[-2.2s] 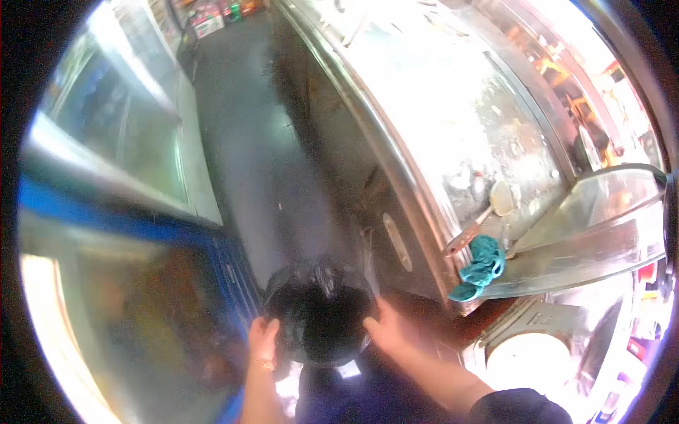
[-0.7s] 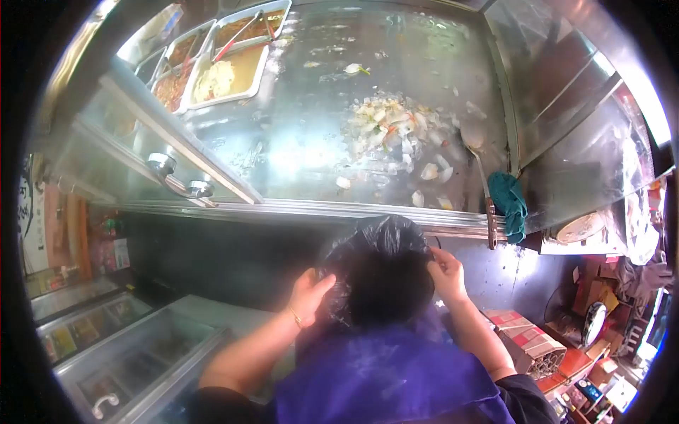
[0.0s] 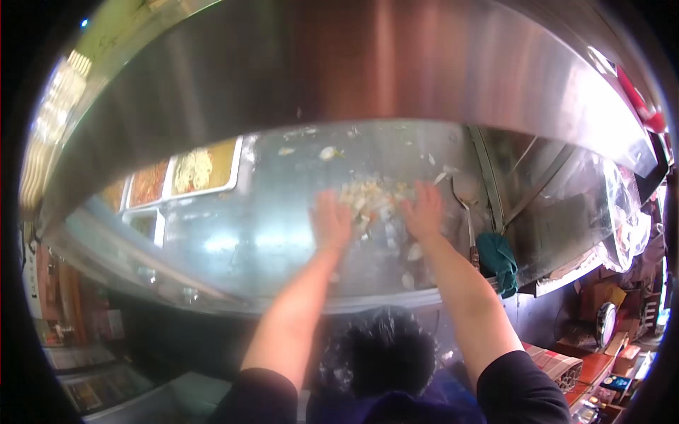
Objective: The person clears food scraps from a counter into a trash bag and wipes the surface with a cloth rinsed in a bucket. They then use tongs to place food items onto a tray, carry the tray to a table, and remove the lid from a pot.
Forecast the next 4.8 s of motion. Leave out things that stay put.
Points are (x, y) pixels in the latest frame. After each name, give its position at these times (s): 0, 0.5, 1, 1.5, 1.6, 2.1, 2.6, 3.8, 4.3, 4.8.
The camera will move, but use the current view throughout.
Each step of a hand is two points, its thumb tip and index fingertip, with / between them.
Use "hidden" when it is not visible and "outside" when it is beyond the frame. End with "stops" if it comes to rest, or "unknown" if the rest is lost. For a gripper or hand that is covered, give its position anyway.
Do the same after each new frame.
pile of food scraps: (376, 204) (373, 209) (360, 212) (360, 212) (360, 212) (371, 222) (381, 232) (368, 222) (372, 223) (379, 223)
left hand: (346, 207)/(330, 190) (366, 189)/(365, 184) (364, 339)/(375, 335) (351, 289)/(340, 237) (362, 286)/(360, 231) (364, 172)/(370, 170) (377, 237)/(386, 229) (372, 223)/(369, 193) (381, 230)/(367, 208) (376, 217)/(385, 200)
right hand: (403, 202)/(418, 183) (376, 188)/(372, 185) (380, 342)/(378, 330) (411, 257)/(428, 217) (409, 278)/(411, 231) (358, 197)/(372, 177) (399, 242)/(394, 220) (369, 234)/(367, 196) (359, 237)/(361, 211) (386, 235)/(388, 203)

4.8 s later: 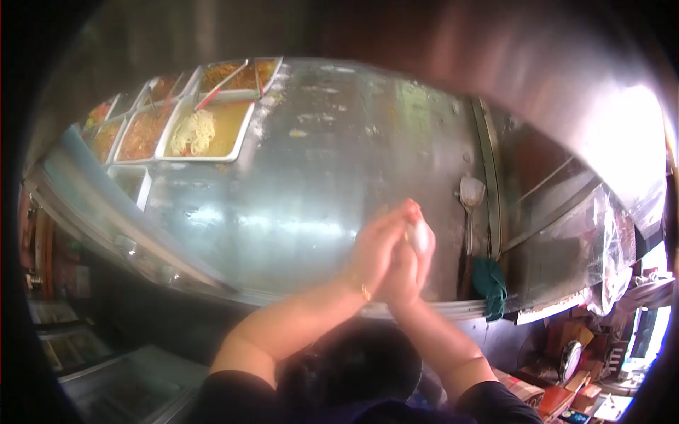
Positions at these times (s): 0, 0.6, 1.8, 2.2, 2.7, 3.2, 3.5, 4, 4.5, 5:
black bin lined with a trash bag: (359, 363) (359, 363) (355, 369) (349, 369) (303, 378) (329, 364) (322, 376) (283, 330) (278, 319) hidden
teal cloth: (489, 285) (489, 285) (489, 285) (489, 285) (489, 285) (489, 285) (489, 285) (480, 287) (520, 267) (396, 178)
left hand: (398, 225)/(408, 208) (355, 272)/(350, 242) (321, 370)/(307, 351) (299, 375)/(296, 364) (270, 401)/(265, 391) (313, 399)/(307, 393) (314, 408)/(308, 403) (287, 354)/(285, 352) (286, 343)/(292, 339) (258, 332)/(248, 323)
right hand: (407, 246)/(414, 213) (437, 291)/(436, 251) (362, 331)/(365, 322) (393, 252)/(404, 222) (349, 270)/(336, 263) (339, 224)/(345, 221) (317, 361)/(309, 353) (476, 283)/(482, 268) (514, 263)/(517, 255) (394, 170)/(401, 154)

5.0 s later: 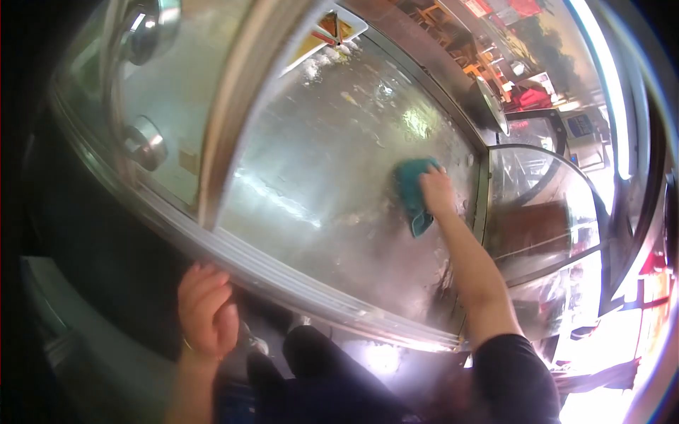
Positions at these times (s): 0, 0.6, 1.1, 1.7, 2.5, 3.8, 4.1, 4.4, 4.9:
teal cloth: (416, 191) (431, 137) (368, 53) (356, 173) (241, 91) (233, 178) (331, 217) (218, 114) (314, 225)
left hand: (228, 304)/(220, 286) (259, 284)/(238, 281) (297, 249)/(266, 247) (292, 264)/(264, 258) (290, 260)/(266, 258) (295, 262)/(271, 257) stops
right hand: (423, 182)/(431, 172) (427, 118)/(437, 116) (364, 52)/(368, 46) (375, 167)/(362, 146) (247, 101)/(238, 83) (236, 215)/(229, 214) (336, 261)/(325, 256) (218, 108)/(202, 99) (335, 229)/(328, 234)

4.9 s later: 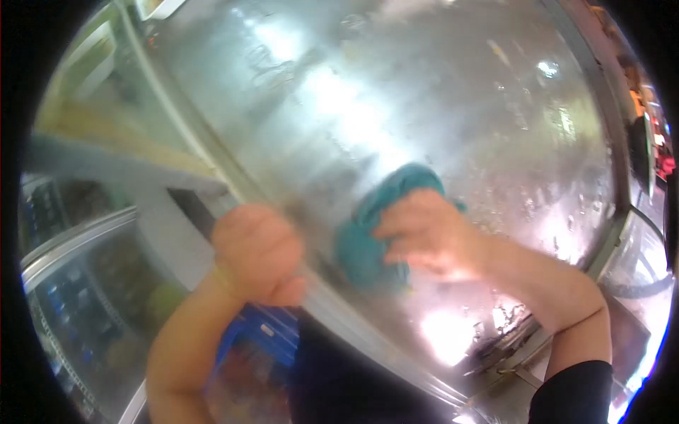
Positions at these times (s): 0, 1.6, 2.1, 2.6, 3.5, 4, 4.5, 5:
teal cloth: (382, 220) (612, 184) (613, 220) (573, 274) (553, 259) (557, 259) (527, 254) (531, 247)
metal spatula with wooden handle: hidden (530, 318) (530, 318) (530, 318) (527, 318) (501, 279) (480, 302) (485, 302)
left hand: (310, 277)/(289, 248) (323, 269)/(294, 237) (311, 260)/(282, 230) (245, 265)/(239, 233) (334, 275)/(338, 252) (492, 352)/(500, 332) (488, 346)/(487, 335) (489, 355)/(490, 338)
right hand: (403, 243)/(389, 248) (608, 178)/(616, 176) (616, 205)/(618, 211) (588, 254)/(591, 260) (498, 356)/(504, 354) (553, 276)/(559, 279) (510, 248)/(529, 234) (521, 238)/(536, 232)

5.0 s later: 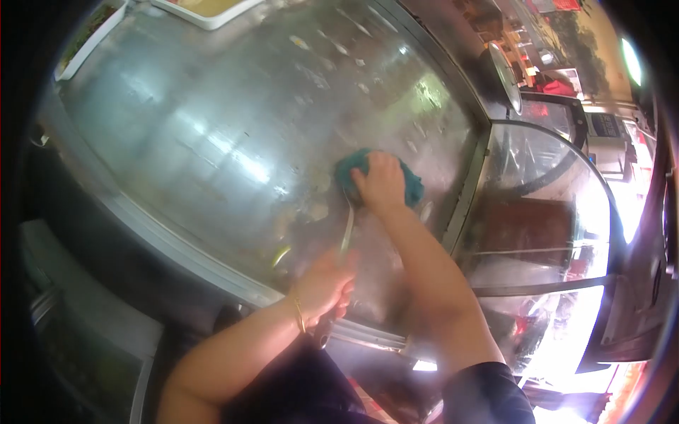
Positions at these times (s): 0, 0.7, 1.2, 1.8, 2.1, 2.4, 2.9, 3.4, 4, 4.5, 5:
teal cloth: (377, 178) (377, 191) (386, 198) (353, 195) (368, 202) (359, 182) (310, 231) (310, 231) (310, 231) (331, 215) (391, 73)
metal spatula with wooden handle: (347, 235) (366, 224) (377, 209) (337, 225) (331, 212) (355, 216) (291, 103) (256, 30) (242, 23) (234, 20) (234, 20)
left hand: (360, 267)/(359, 258) (366, 247)/(373, 256) (369, 257)/(367, 263) (335, 270)/(331, 268) (334, 272)/(330, 275) (351, 262)/(344, 260) (314, 148)/(324, 166) (152, 208)/(142, 203) (139, 211)/(131, 218) (148, 210)/(143, 211) (148, 214)/(145, 210)
right hand: (355, 170)/(369, 160) (420, 170)/(392, 160) (423, 181)/(401, 174) (355, 210)/(360, 178) (379, 196)/(386, 173) (375, 178)/(369, 174) (316, 253)/(329, 219) (240, 95)/(246, 101) (237, 11)/(255, 17) (329, 246)/(344, 210) (419, 69)/(418, 71)

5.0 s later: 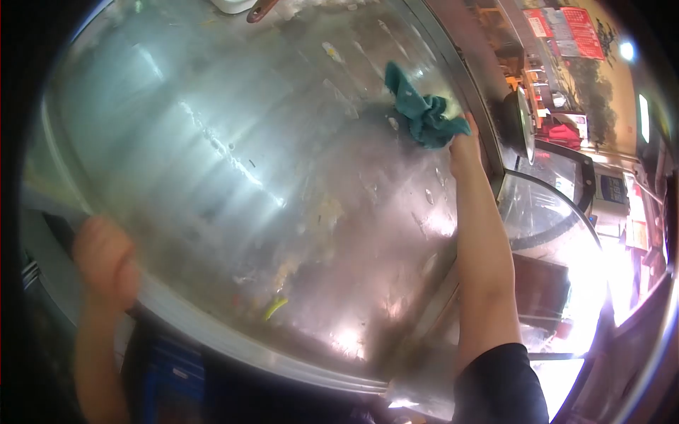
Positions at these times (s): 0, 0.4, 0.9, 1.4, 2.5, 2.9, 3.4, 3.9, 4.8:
teal cloth: (426, 111) (350, 127) (390, 67) (296, 185) (462, 194) (403, 269) (418, 293) (327, 316) (362, 295)
left hand: (126, 260)/(122, 251) (119, 270)/(114, 248) (129, 277)/(120, 249) (130, 278)/(121, 249) (99, 268)/(98, 242) (120, 249)/(121, 238) (128, 246)/(131, 240) (138, 257)/(132, 256) (247, 352)/(244, 349)
right hand: (457, 114)/(453, 114) (358, 148)/(368, 121) (412, 51)/(413, 45) (316, 221)/(296, 197) (459, 192)/(466, 188) (393, 279)/(409, 270) (414, 305)/(426, 286) (328, 325)/(351, 306) (279, 368)/(269, 361)

